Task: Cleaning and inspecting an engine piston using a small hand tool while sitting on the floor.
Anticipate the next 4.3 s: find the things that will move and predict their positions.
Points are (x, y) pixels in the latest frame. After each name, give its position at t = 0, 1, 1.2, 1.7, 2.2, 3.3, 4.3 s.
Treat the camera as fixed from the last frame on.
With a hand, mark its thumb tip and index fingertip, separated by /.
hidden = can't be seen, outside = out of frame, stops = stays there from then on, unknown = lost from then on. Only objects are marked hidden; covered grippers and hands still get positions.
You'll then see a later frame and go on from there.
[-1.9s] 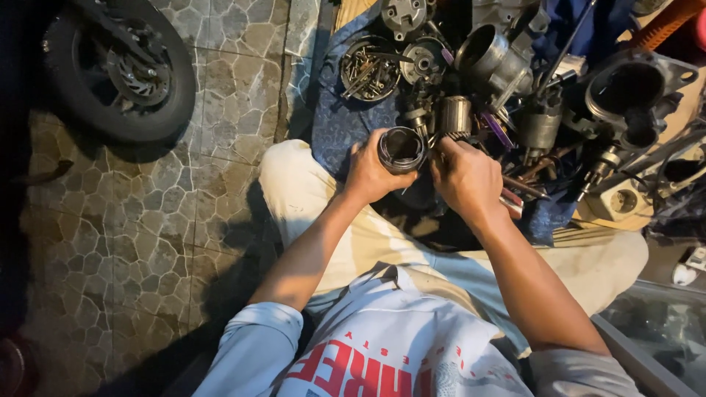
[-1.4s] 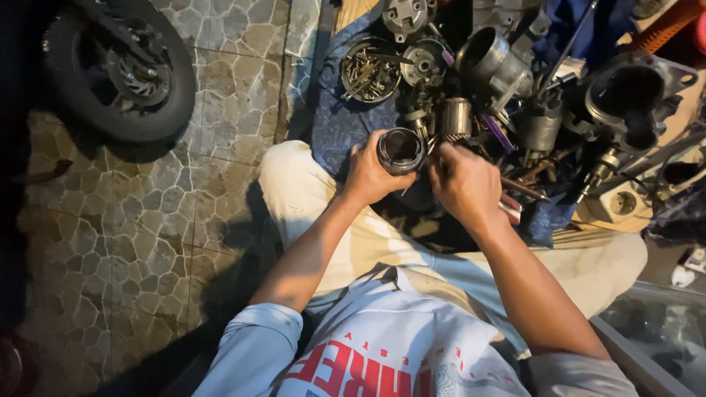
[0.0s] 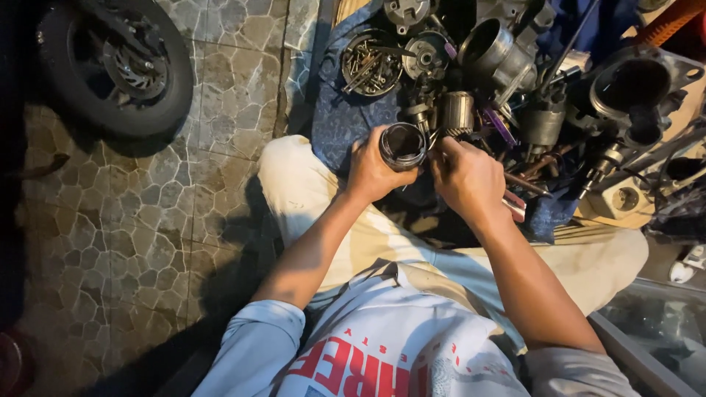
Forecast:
red-handled scraping tool: (513, 204) (509, 202) (507, 204) (507, 206) (505, 209) (502, 207) (498, 207)
right hand: (436, 160)/(446, 160) (436, 163)/(447, 163) (429, 170)/(440, 170) (431, 168)/(439, 169) (429, 173)/(438, 173) (426, 167)/(436, 167) (426, 162)/(437, 163)

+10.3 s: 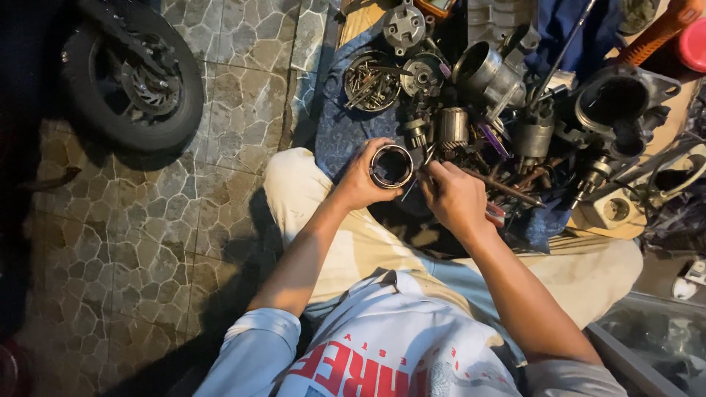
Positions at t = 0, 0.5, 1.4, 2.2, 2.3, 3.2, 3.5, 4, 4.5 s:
red-handled scraping tool: (494, 213) (493, 207) (488, 204) (489, 208) (488, 209) (491, 202) stops
right hand: (424, 178)/(434, 183) (423, 168)/(432, 171) (420, 169)/(426, 166) (418, 173)/(427, 173) (416, 176)/(424, 177) (416, 171)/(423, 168) (416, 171)/(420, 169) (416, 166)/(424, 166) (413, 170)/(418, 166)

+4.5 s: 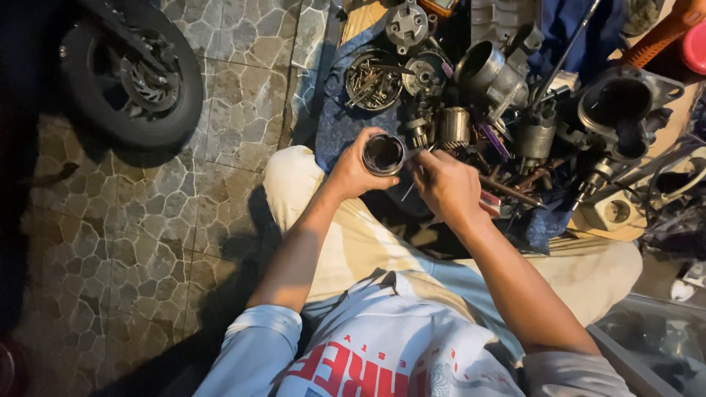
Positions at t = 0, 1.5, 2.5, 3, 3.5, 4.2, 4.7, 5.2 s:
cylindrical metal housing (piston-like part): (383, 154) (384, 154) (386, 154) (385, 156) (386, 155) (384, 134) (382, 145) (394, 154)
left hand: (398, 184)/(386, 133) (402, 181)/(387, 132) (402, 183)/(387, 132) (400, 183)/(387, 134) (401, 182)/(377, 129) (410, 151)/(367, 118) (402, 167)/(374, 126) (399, 185)/(390, 132)
right hand: (414, 169)/(419, 165) (417, 173)/(422, 171) (417, 174)/(422, 173) (418, 176)/(422, 172) (415, 174)/(422, 174) (424, 174)/(429, 175) (434, 172)/(436, 170) (423, 163)/(434, 169)

